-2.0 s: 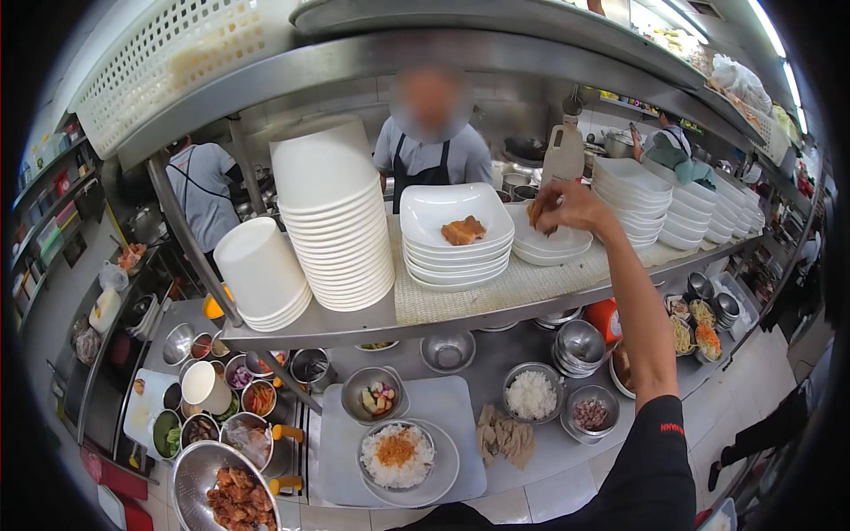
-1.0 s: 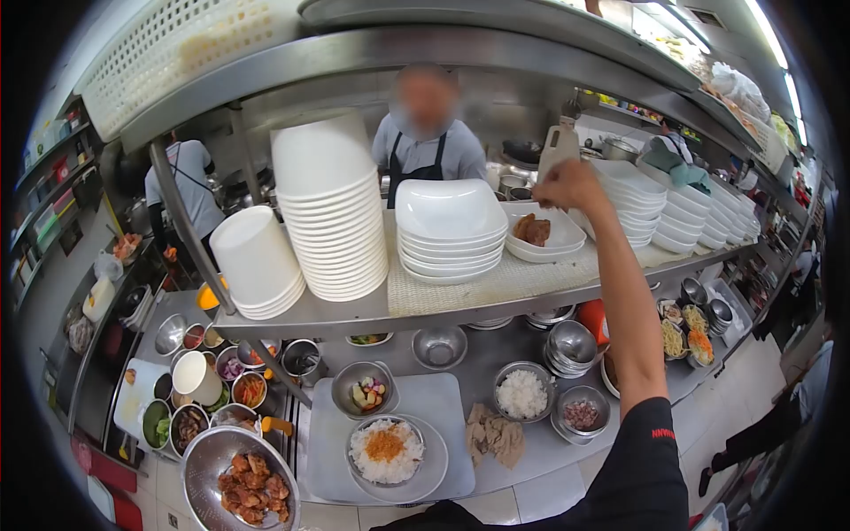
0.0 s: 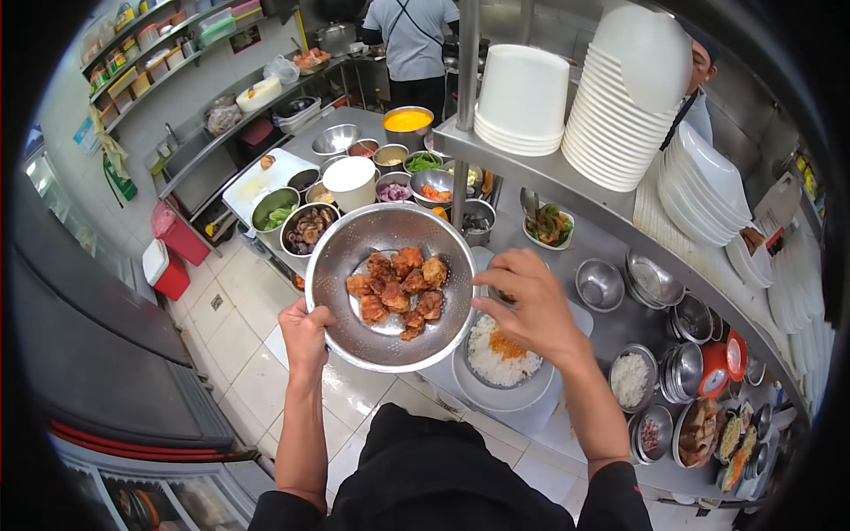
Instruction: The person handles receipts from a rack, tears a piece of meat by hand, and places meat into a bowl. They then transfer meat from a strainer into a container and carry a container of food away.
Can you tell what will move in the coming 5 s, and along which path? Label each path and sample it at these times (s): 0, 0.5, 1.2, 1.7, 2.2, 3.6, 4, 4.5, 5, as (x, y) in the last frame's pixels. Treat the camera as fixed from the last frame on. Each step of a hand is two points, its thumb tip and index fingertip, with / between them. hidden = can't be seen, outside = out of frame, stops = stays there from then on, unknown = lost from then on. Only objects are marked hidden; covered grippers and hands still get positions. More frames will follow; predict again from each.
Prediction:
perforated steel strainer: (392, 287) (444, 287) (442, 294) (405, 271) (332, 271) (347, 245) (397, 254) (397, 231) (306, 127)
pile of fried meat chunks: (397, 291) (426, 293) (407, 297) (386, 281) (334, 287) (359, 254) (408, 294) (423, 310) (425, 309)
white square dish: (713, 173) (713, 173) (713, 173) (713, 173) (709, 177) (427, 326) (429, 316) stops
left hand: (326, 314)/(330, 302) (357, 302)/(363, 290) (346, 306)/(352, 291) (308, 295)/(315, 277) (268, 304)/(267, 287) (303, 251)/(313, 246) (368, 268)/(361, 272) (361, 262)/(351, 266) (279, 155)/(281, 156)
right hand: (485, 298)/(488, 280) (587, 320)/(595, 313) (595, 390)/(599, 388) (738, 225)/(757, 212) (723, 181)/(732, 167) (430, 352)/(453, 342) (428, 343)/(449, 333) (418, 343)/(445, 337) (413, 341)/(451, 344)

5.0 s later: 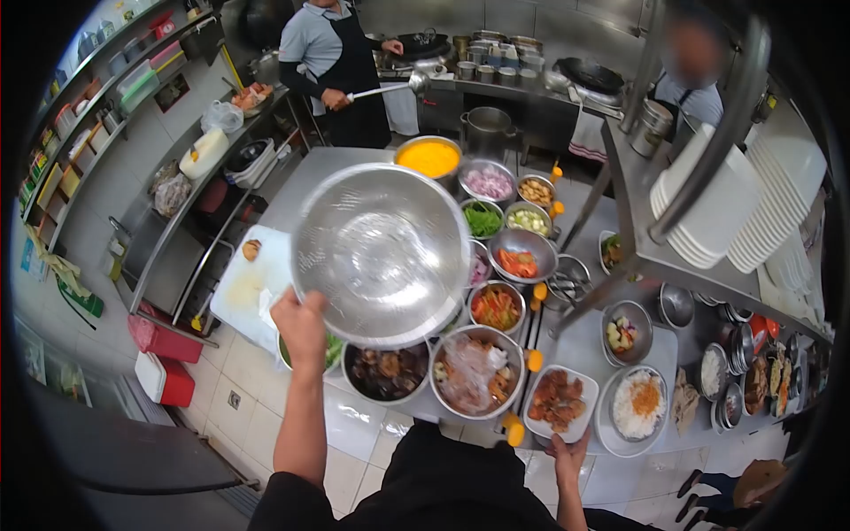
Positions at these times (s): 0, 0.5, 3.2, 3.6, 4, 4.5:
perforated steel strainer: (381, 255) (334, 187) (341, 196) stops
white container of stir-fry with greens: (611, 251) (611, 251) (649, 279) (692, 428) (690, 489) (691, 520)
left hand: (317, 291)/(321, 289) (315, 209)/(317, 213) (468, 505)/(472, 500) outside/(492, 529) outside (548, 518)/(541, 515)
right hand: (555, 434)/(584, 417) (554, 447)/(582, 448) (669, 282)/(663, 282) (702, 451)/(696, 452) (690, 513)/(682, 512) outside

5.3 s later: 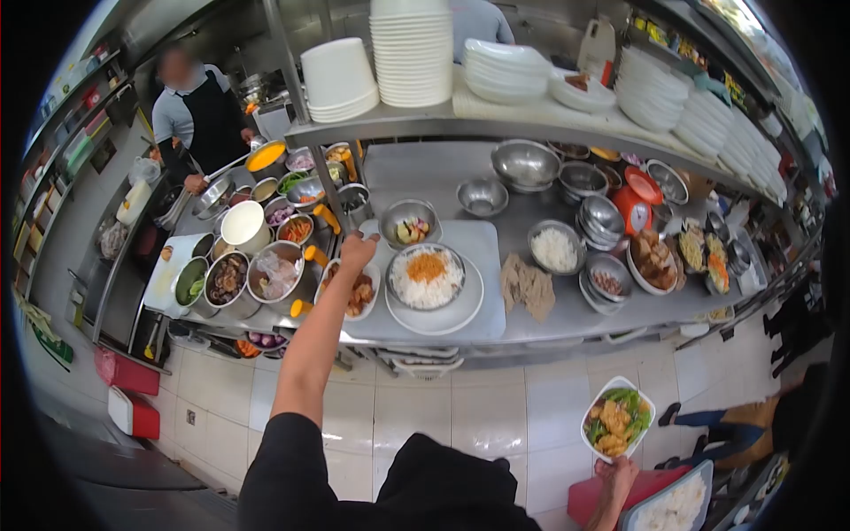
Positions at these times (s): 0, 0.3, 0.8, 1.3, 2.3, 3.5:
white container of stir-fry with greens: (618, 419) (613, 419) (564, 293) (491, 255) (369, 261) (692, 381)
small steel bowl of chopped vegetables: (410, 224) (411, 226) (340, 213) (163, 211) (182, 203) hidden
left hand: (371, 231)/(360, 233) (395, 231)/(396, 236) (310, 222)/(311, 228) (157, 224)/(160, 227) (151, 194)/(158, 190) (560, 378)/(559, 374)
right hand: (618, 451)/(612, 447) (595, 457)/(596, 459) (574, 328)/(566, 330) (490, 289)/(489, 289) (367, 296)/(362, 297) (687, 417)/(680, 412)

